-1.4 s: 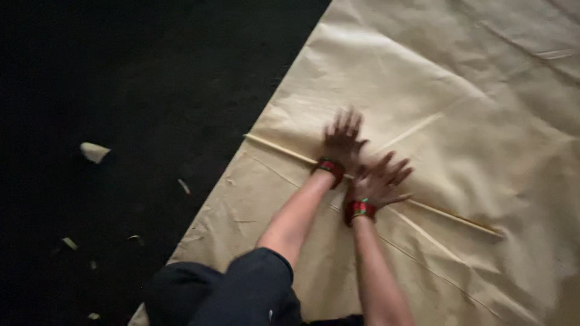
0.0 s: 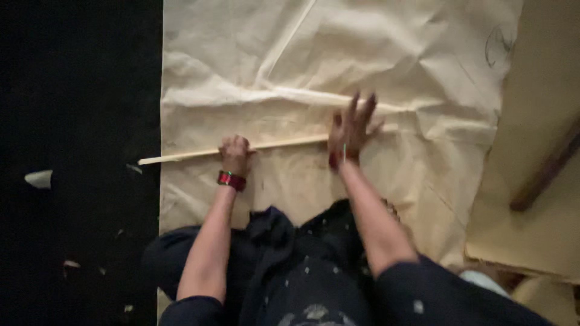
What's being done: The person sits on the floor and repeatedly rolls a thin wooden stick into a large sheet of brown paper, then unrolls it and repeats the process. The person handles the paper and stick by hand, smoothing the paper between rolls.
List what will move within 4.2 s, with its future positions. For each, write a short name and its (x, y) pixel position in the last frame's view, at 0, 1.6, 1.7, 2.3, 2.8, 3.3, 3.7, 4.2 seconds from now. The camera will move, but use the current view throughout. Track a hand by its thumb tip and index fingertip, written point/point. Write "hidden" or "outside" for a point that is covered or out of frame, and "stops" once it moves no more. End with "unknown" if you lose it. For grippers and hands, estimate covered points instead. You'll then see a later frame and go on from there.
thin stick wrapped in brown paper: (270, 145) (295, 183) (302, 190) (330, 135) (325, 95) (304, 166) (304, 165) (281, 159)
left hand: (257, 149)/(248, 144) (279, 171)/(269, 160) (282, 183)/(271, 168) (267, 115)/(245, 92) (287, 103)/(276, 86) (271, 168)/(266, 161) (282, 174)/(281, 164) (269, 165)/(269, 163)
right hand: (336, 109)/(359, 87) (341, 168)/(347, 133) (306, 161)/(331, 139) (292, 103)/(316, 81) (290, 50)/(315, 24) (330, 135)/(361, 117) (325, 139)/(358, 121) (568, 173)/outside

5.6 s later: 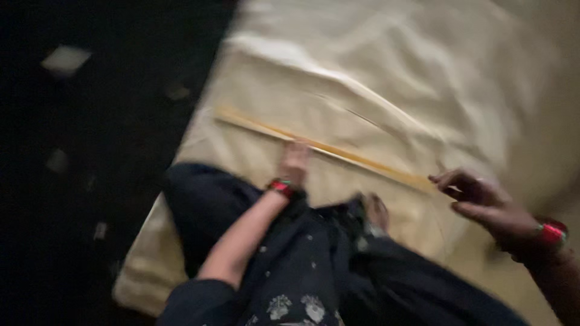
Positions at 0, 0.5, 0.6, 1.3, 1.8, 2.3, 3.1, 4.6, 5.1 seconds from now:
thin stick wrapped in brown paper: (324, 152) (324, 145) (322, 145) (326, 146) (325, 145) (325, 146) (321, 149) (310, 150) (310, 151)
left hand: (308, 152)/(311, 135) (329, 156)/(326, 138) (331, 158)/(328, 139) (338, 159)/(335, 141) (339, 160)/(337, 142) (337, 160)/(338, 144) (320, 164)/(326, 144) (292, 157)/(303, 142) (302, 165)/(311, 145)
right hand: (447, 208)/(435, 186) (266, 110)/(242, 115) (263, 114)/(244, 118) (263, 114)/(239, 114) (265, 114)/(242, 114) (304, 134)/(284, 129) (338, 141)/(314, 143) (441, 293)/(443, 279) (326, 151)/(315, 148)

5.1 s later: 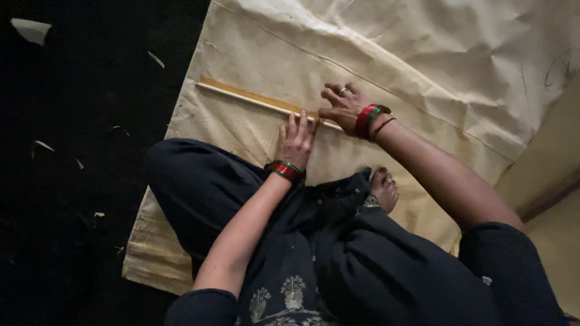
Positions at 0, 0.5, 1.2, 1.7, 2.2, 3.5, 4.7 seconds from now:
thin stick wrapped in brown paper: (317, 120) (303, 118) (295, 118) (304, 121) (307, 123) (304, 125) (311, 122)
left hand: (308, 135)/(318, 112) (306, 138)/(316, 119) (296, 138)/(307, 119) (293, 138)/(302, 120) (290, 137)/(300, 119) (279, 135)/(286, 122) (290, 134)/(300, 117)
right hand: (335, 119)/(322, 116) (383, 133)/(361, 131) (413, 148)/(390, 144) (441, 159)/(415, 153) (446, 158)/(417, 148) (468, 293)/(476, 294) (407, 174)/(429, 159)

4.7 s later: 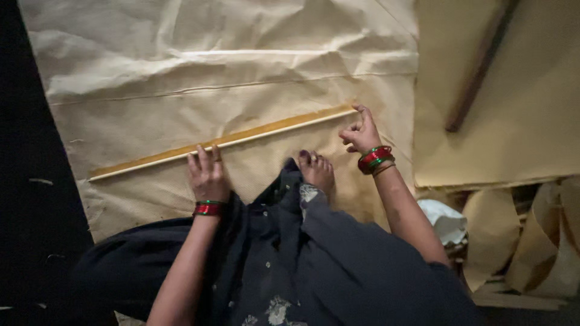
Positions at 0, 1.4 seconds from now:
right hand: (341, 133)/(354, 107) (290, 156)/(297, 119)

